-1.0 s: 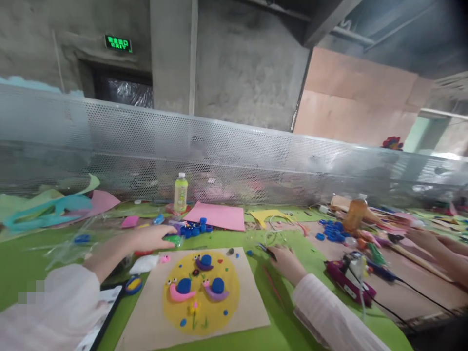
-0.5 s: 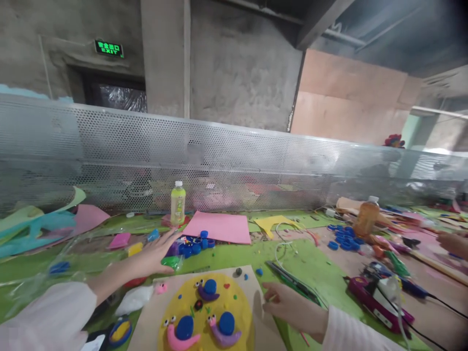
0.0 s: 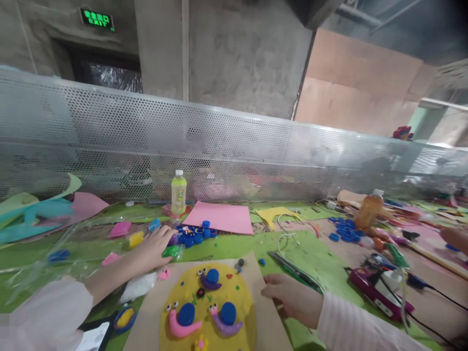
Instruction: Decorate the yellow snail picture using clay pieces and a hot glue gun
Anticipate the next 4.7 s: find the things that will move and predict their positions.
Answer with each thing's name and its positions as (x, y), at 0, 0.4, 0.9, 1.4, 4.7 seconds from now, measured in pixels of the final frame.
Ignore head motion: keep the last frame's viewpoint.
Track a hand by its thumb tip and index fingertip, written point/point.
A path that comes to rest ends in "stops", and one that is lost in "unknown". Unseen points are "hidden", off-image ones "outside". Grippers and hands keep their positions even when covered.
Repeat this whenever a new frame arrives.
right hand: (265, 299)/(257, 294) (268, 303)/(257, 299) (242, 266)/(239, 260) (234, 258)/(236, 253) outside

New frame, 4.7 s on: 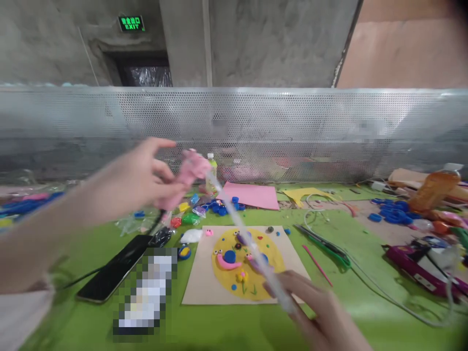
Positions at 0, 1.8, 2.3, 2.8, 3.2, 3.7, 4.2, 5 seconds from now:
pink hot glue gun: (187, 174) hidden (326, 230) (308, 221) (305, 222) (302, 223) (301, 226) (288, 211)
long translucent glue stick: (250, 244) hidden (409, 201) (384, 199) (369, 201) (367, 197) (371, 204) (293, 172)

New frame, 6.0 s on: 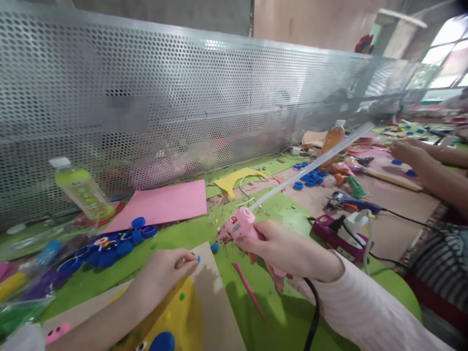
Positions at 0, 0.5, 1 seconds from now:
right hand: (239, 240)/(256, 256) (244, 253)/(257, 256) (243, 252)/(256, 256)

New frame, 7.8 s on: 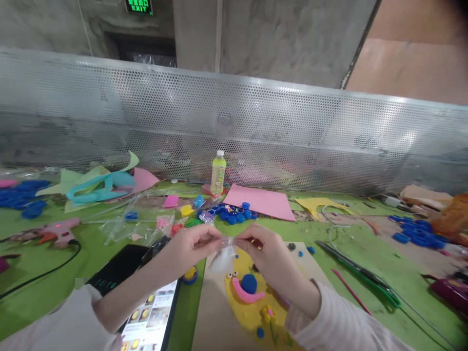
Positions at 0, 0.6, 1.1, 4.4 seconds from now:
bag of red clay: (177, 229) (177, 229) (177, 229) (158, 214)
left hand: (223, 242)/(226, 245) (221, 246)/(223, 253) (236, 265)/(229, 258) (166, 211)/(165, 200)
right hand: (238, 241)/(236, 248) (229, 246)/(227, 249) (241, 240)/(235, 251) (235, 204)/(235, 200)

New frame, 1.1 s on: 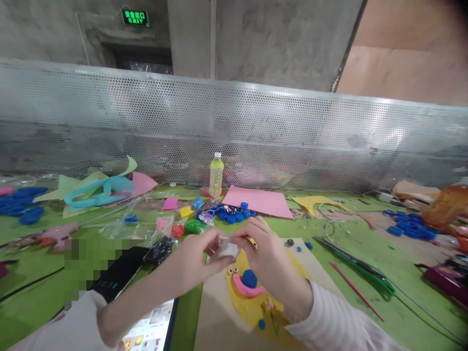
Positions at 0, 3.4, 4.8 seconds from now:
bag of red clay: (178, 231) (157, 215) (161, 217)
left hand: (235, 257)/(228, 252) (165, 212)/(164, 201) (168, 215)/(168, 206)
right hand: (239, 234)/(234, 244) (233, 203)/(233, 199) (242, 203)/(243, 199)

